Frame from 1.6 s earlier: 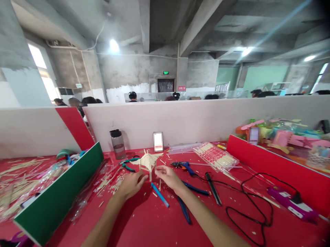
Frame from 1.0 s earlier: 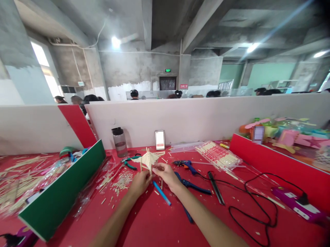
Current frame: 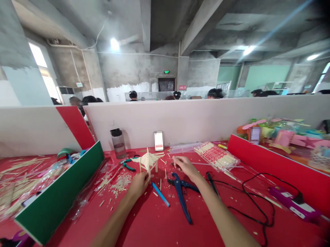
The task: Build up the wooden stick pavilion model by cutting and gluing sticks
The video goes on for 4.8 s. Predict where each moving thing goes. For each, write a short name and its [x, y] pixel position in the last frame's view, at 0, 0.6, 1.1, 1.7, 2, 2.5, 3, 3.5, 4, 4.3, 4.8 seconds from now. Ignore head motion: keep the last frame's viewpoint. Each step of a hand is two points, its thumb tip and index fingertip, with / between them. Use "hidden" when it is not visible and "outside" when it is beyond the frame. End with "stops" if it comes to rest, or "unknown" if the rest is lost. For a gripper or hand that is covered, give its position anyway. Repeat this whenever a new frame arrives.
thin wooden stick: hidden hidden hidden hidden hidden hidden hidden hidden hidden [111, 169] [136, 165]
left hand: [152, 175]/[149, 182] [153, 174]/[152, 179] [151, 173]/[150, 178] [150, 174]/[149, 180] [150, 174]/[149, 178] [152, 175]/[151, 179] [154, 177]/[152, 180] [117, 171]/[119, 173] [110, 179]/[110, 180] [107, 175]/[108, 178] [133, 166]/[132, 172]
right hand: [173, 159]/[175, 167] [154, 169]/[155, 172] [161, 176]/[160, 178] [157, 169]/[157, 167] [157, 169]/[158, 169] [158, 168]/[157, 167] [162, 167]/[162, 170] [157, 192]/[156, 192] [157, 192]/[155, 194] [156, 191]/[156, 194] [152, 180]/[151, 166]

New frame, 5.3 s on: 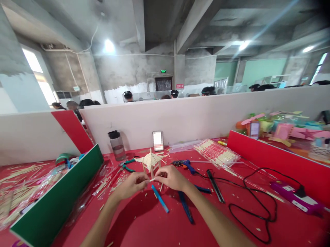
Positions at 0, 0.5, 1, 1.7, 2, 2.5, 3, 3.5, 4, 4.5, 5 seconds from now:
thin wooden stick: [150, 180] [153, 180] [152, 177] [158, 171] [160, 168] [165, 160] [170, 157] [163, 171] stops
left hand: [149, 182]/[149, 187] [152, 180]/[151, 186] [155, 180]/[153, 182] [154, 178]/[156, 179] [156, 176]/[155, 183] [161, 176]/[164, 179] [160, 176]/[161, 179] [164, 179]/[166, 186] [162, 174]/[165, 173] stops
right hand: [154, 179]/[154, 181] [157, 182]/[156, 181] [154, 181]/[155, 182] [158, 172]/[156, 174] [159, 169]/[159, 170] [164, 164]/[167, 165] [168, 159]/[170, 162] [161, 174]/[162, 176] [169, 166]/[167, 163] [174, 163]/[174, 165] [179, 184]/[182, 181]

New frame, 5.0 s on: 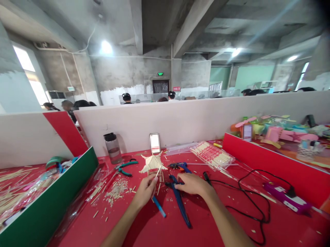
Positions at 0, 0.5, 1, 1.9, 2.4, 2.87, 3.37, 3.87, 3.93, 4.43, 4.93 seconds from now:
thin wooden stick: [157, 174] [157, 173] [157, 172] [150, 173] [149, 172] [149, 172] [149, 171] [149, 171] [148, 171] [149, 172] [151, 172]
dark blue cutting pliers: [177, 191] [177, 191] [173, 188] [162, 182] [163, 180] [161, 177] [164, 175] stops
left hand: [160, 176]/[162, 176] [159, 176]/[161, 176] [160, 176]/[161, 177] [153, 176]/[155, 174] [151, 176]/[155, 171] [151, 176]/[154, 170] [151, 176]/[154, 170] [149, 176]/[152, 168] [149, 176]/[152, 168] [150, 177]/[153, 169] [153, 177]/[155, 170]

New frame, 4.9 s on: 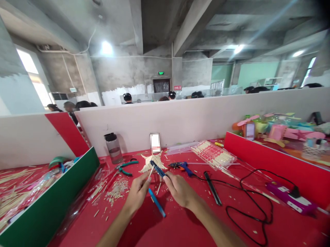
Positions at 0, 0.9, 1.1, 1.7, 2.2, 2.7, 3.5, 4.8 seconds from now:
thin wooden stick: [151, 172] [156, 173] [157, 173] [157, 172] stops
dark blue cutting pliers: [162, 175] [182, 166] [179, 174] [178, 190] stops
light blue marker pen: [157, 203] [157, 203] [157, 203] [157, 203] [157, 203] [157, 203] [157, 203] [157, 212]
translucent blue marker cap: [150, 191] hidden hidden hidden hidden hidden hidden [148, 214]
left hand: [152, 178]/[155, 171] [159, 177]/[160, 183] [160, 177]/[162, 181] [160, 176]/[162, 176] [161, 176]/[162, 179] [161, 175]/[163, 176] [161, 175]/[163, 176] [160, 175]/[161, 179]
right hand: [164, 176]/[162, 181] [182, 166]/[183, 167] [178, 175]/[182, 172] [176, 178]/[176, 173] [174, 178]/[175, 173] [167, 173]/[163, 166] [166, 172]/[162, 167] [169, 209]/[164, 212]

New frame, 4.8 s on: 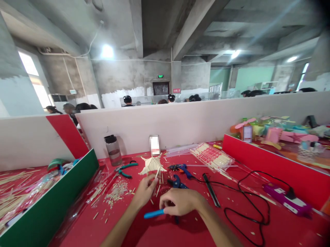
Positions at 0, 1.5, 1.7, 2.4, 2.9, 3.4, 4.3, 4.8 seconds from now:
light blue marker pen: [156, 213] [160, 174] [157, 180] [176, 165] [172, 169] [170, 170] stops
translucent blue marker cap: [147, 216] [158, 169] [153, 176] [164, 199] stops
left hand: [159, 177]/[161, 181] [161, 179]/[162, 183] [160, 181]/[159, 189] [161, 177]/[162, 181] stops
right hand: [168, 211]/[163, 214] [159, 177]/[159, 182] [155, 183]/[154, 187] [172, 165]/[171, 165] [169, 169]/[167, 168] [166, 171]/[165, 170] stops

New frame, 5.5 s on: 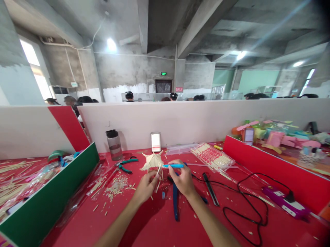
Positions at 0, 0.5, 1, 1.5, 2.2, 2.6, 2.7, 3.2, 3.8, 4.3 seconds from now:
thin wooden stick: [158, 170] [153, 170] [149, 168] [154, 170] [151, 168] [153, 171] [153, 171] [154, 176] [160, 177] [159, 177]
light blue marker pen: [174, 166] [174, 183] [166, 190] [169, 175] [171, 175] [170, 176] [170, 175] [170, 176] [184, 153] hidden
translucent blue marker cap: [163, 195] [163, 195] [161, 197] [159, 179] [156, 177] [157, 178] [158, 178] [161, 181] hidden hidden
left hand: [162, 174]/[162, 179] [155, 174]/[154, 181] [152, 173]/[153, 178] [157, 178]/[160, 176] [154, 175]/[156, 173] [156, 177]/[157, 182] [157, 178]/[157, 184] [159, 182]/[159, 188] [164, 183]/[164, 186] [163, 182]/[164, 186]
right hand: [170, 166]/[169, 166] [170, 188]/[165, 188] [162, 196]/[159, 194] [161, 179]/[162, 177] [169, 170]/[168, 175] [168, 170]/[170, 175] [168, 170]/[170, 175] [167, 172]/[170, 177] [189, 156]/[184, 156] [180, 157]/[176, 157]

